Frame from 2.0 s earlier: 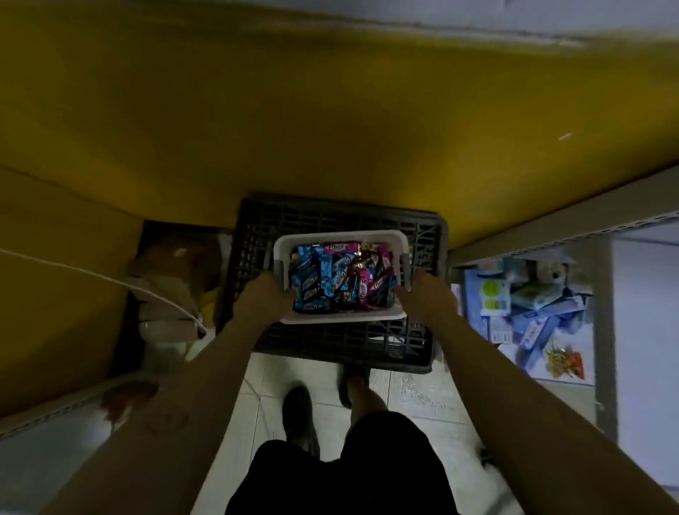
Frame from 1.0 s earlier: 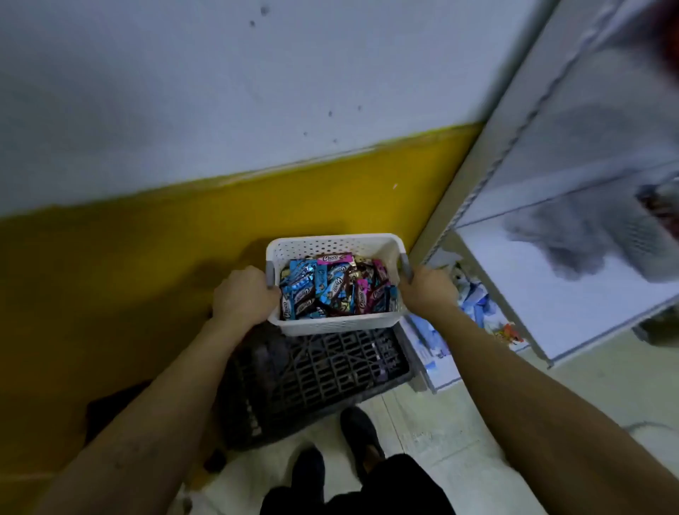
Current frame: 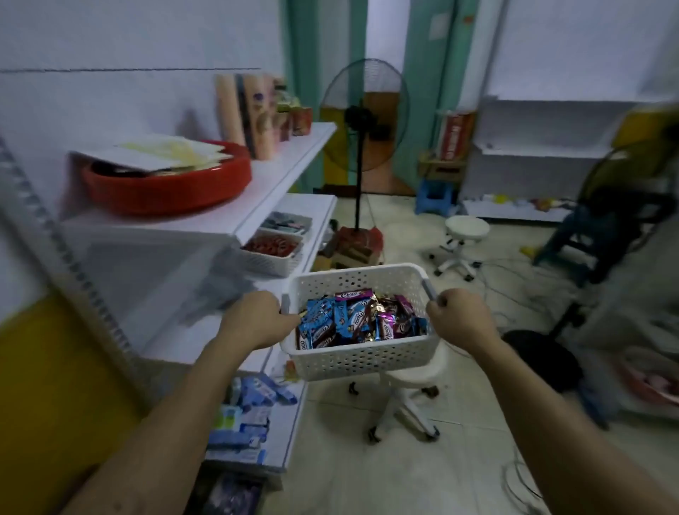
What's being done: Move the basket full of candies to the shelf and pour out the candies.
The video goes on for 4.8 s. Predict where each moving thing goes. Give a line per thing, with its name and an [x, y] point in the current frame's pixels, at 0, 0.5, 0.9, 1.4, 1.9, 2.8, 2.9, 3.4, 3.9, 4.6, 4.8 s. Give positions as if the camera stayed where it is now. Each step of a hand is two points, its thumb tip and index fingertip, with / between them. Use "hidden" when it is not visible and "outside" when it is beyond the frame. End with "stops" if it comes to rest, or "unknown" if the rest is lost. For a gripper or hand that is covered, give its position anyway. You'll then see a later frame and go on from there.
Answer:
white perforated plastic basket: [361, 320] [552, 293] [571, 251] [555, 215] [557, 182] [498, 151] [497, 148] [493, 139] [485, 130] [502, 127] [514, 123]
heap of assorted wrapped candies: [359, 320] [553, 291] [571, 249] [553, 215] [557, 183] [498, 151] [497, 149] [493, 140] [484, 131] [501, 127] [514, 123]
left hand: [293, 314]/[267, 323] [486, 270]/[472, 276] [518, 230]/[506, 238] [513, 202]/[506, 206] [522, 176]/[516, 181] [475, 146]/[471, 149] [474, 145]/[470, 147] [474, 136]/[470, 137] [469, 129]/[464, 129] [490, 123]/[485, 123] [503, 120]/[498, 121]
right hand: [430, 301]/[436, 316] [638, 293]/[645, 317] [645, 255]/[645, 272] [610, 220]/[612, 231] [599, 181]/[597, 189] [527, 149]/[526, 155] [525, 146]/[525, 151] [516, 139]/[515, 142] [505, 130]/[504, 133] [519, 129]/[516, 131] [531, 126]/[527, 126]

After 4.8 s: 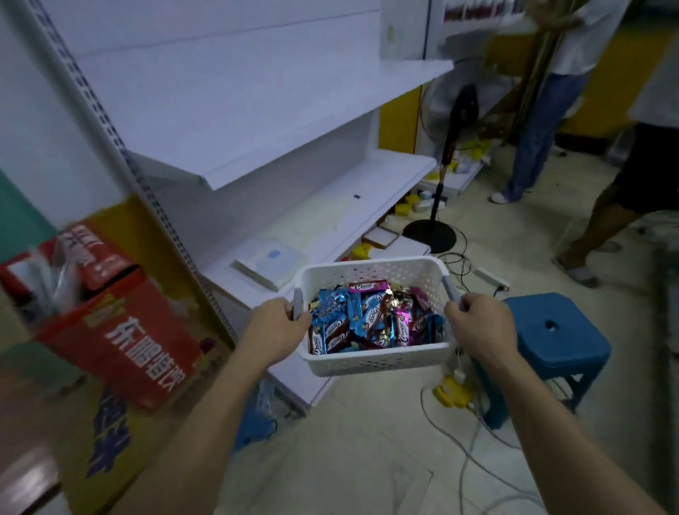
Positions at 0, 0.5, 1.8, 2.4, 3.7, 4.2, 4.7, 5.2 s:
white perforated plastic basket: [375, 314] [369, 146] [332, 49] [313, 52] [313, 63] [316, 57] [311, 47] [308, 38]
heap of assorted wrapped candies: [375, 316] [374, 156] [324, 58] [304, 68] [303, 78] [310, 85] [314, 93] [316, 91]
left hand: [307, 309]/[291, 324] [315, 136]/[298, 156] [296, 45]/[297, 53] [283, 52]/[285, 58] [290, 71]/[287, 82] [300, 57]/[301, 70] [297, 62]/[287, 72] [292, 58]/[291, 52]
right hand: [452, 304]/[458, 322] [437, 130]/[436, 145] [352, 19]/[358, 42] [329, 40]/[338, 49] [339, 65]/[332, 62] [337, 61]/[331, 57] [334, 49]/[330, 54] [334, 47]/[327, 47]

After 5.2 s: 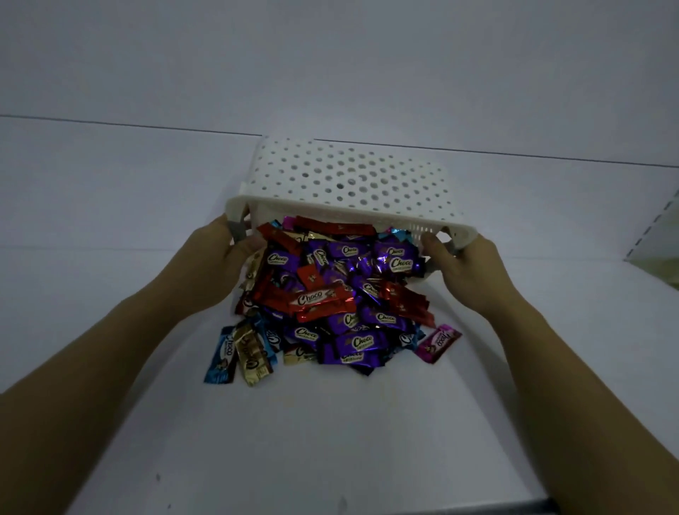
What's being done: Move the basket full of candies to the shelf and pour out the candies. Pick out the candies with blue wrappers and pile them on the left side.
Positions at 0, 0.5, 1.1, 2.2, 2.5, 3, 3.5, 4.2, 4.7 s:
white perforated plastic basket: [352, 196] [361, 177] [361, 193] [640, 303] [642, 287] [678, 275] [678, 273] [618, 255] [618, 255]
left hand: [259, 229]/[267, 216] [241, 207]/[238, 206] [243, 184]/[250, 181] outside/[661, 260] [659, 382]/[625, 340] [661, 409]/[625, 344] [655, 406]/[629, 346] [627, 334]/[608, 287] [353, 262]/[347, 238]
right hand: [428, 233]/[423, 222] [438, 219]/[452, 183] [438, 182]/[430, 183] outside outside outside outside [636, 313]/[658, 256] [438, 303]/[436, 243]

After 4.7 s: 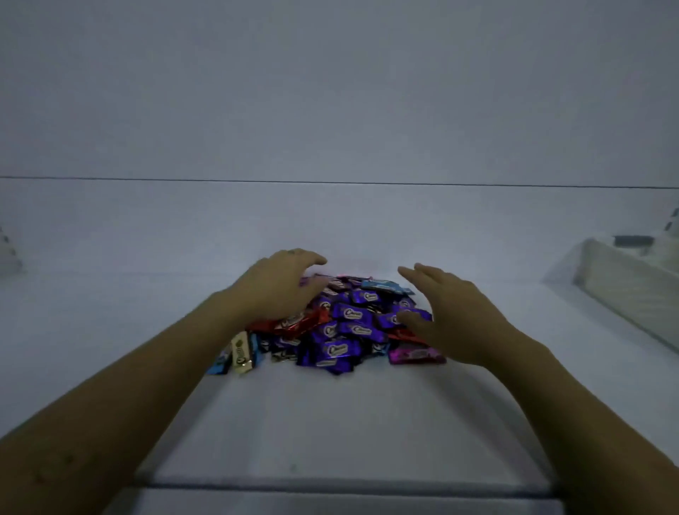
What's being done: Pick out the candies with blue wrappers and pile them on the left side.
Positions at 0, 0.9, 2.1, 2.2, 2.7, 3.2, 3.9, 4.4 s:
bunch of blue-wrapped candies: hidden [239, 282] [239, 282] [239, 282] [214, 291] [218, 280] [201, 260] [200, 263]
blue-wrapped candy: hidden [275, 279] [275, 279] [275, 279] [275, 279] [268, 279] [234, 265] hidden
left hand: [327, 278]/[327, 259] [225, 292]/[245, 276] [226, 288]/[239, 275] [223, 281]/[237, 265] [220, 292]/[200, 296] [215, 280]/[219, 281] [200, 261]/[205, 263] [201, 268]/[205, 269]
right hand: [395, 311]/[398, 261] [236, 290]/[250, 298] [287, 262]/[290, 245] [263, 262]/[265, 252] [223, 289]/[240, 300] [265, 293]/[277, 280] [233, 261]/[234, 252] [263, 231]/[263, 228]

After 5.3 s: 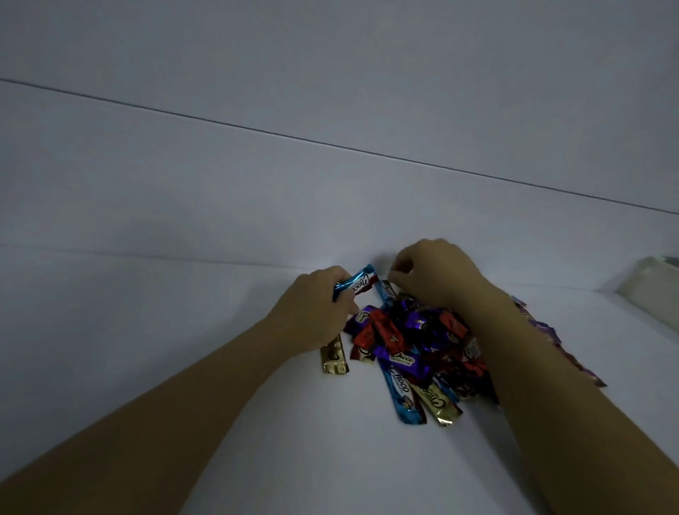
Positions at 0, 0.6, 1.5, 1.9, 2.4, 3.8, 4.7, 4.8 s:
bunch of blue-wrapped candies: [355, 282] [336, 267] [349, 283] [349, 283] [340, 269] [350, 274] [357, 274] [356, 279]
blue-wrapped candy: [386, 292] [378, 259] [356, 286] [355, 287] [343, 270] hidden hidden hidden
blue-wrapped candy: hidden [385, 309] [398, 313] [397, 309] [400, 263] [361, 273] hidden hidden
blue-wrapped candy: hidden hidden hidden hidden [398, 329] [408, 307] [369, 278] hidden
left hand: [352, 286]/[358, 287] [334, 278]/[345, 270] [344, 289]/[348, 279] [345, 288]/[347, 279] [340, 270]/[346, 266] [357, 282]/[358, 269] [361, 280]/[363, 269] [360, 285]/[362, 274]
right hand: [389, 266]/[395, 270] [378, 246]/[378, 250] [393, 321]/[378, 303] [382, 325]/[373, 301] [407, 248]/[409, 257] [397, 288]/[396, 292] [386, 334]/[384, 314] [385, 344]/[379, 316]

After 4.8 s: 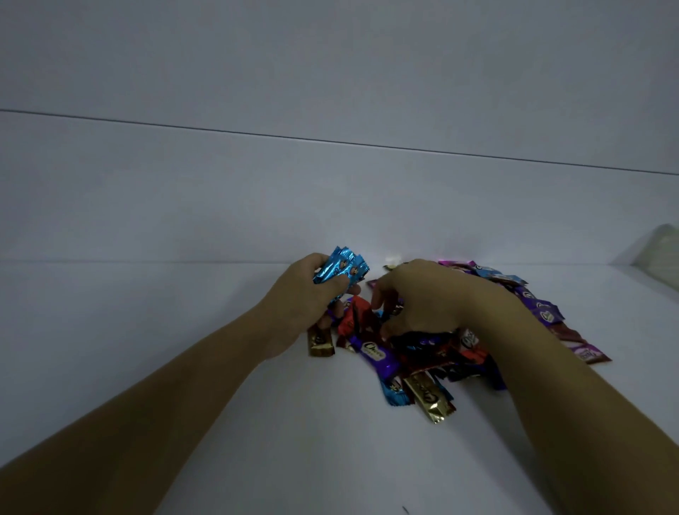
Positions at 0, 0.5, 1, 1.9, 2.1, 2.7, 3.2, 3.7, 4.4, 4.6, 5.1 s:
bunch of blue-wrapped candies: [342, 269] [341, 266] [345, 273] [337, 270] [343, 271] [347, 279] [344, 278] [330, 263] [199, 270] [111, 271] [60, 277]
blue-wrapped candy: hidden [402, 297] [349, 279] hidden hidden hidden hidden hidden hidden hidden hidden
blue-wrapped candy: hidden [386, 320] [386, 320] [343, 269] [348, 283] hidden hidden hidden hidden hidden hidden
blue-wrapped candy: hidden hidden hidden [387, 321] [387, 321] [385, 316] [383, 312] [379, 278] [249, 284] [139, 289] [92, 280]
left hand: [346, 274]/[350, 264] [344, 268]/[352, 261] [357, 261]/[365, 270] [340, 246]/[363, 256] [357, 261]/[372, 263] [357, 273]/[352, 287] [355, 271]/[354, 283] [344, 263]/[341, 257] [214, 270]/[197, 268] [122, 266]/[99, 272] [60, 263]/[56, 248]
right hand: [375, 330]/[370, 304] [387, 277]/[393, 278] [365, 256]/[369, 254] [360, 254]/[363, 256] [366, 250]/[375, 241] [378, 337]/[369, 304] [370, 326]/[382, 298] [381, 258]/[386, 264] [265, 261]/[273, 268] [174, 277]/[176, 275] [114, 278]/[118, 273]

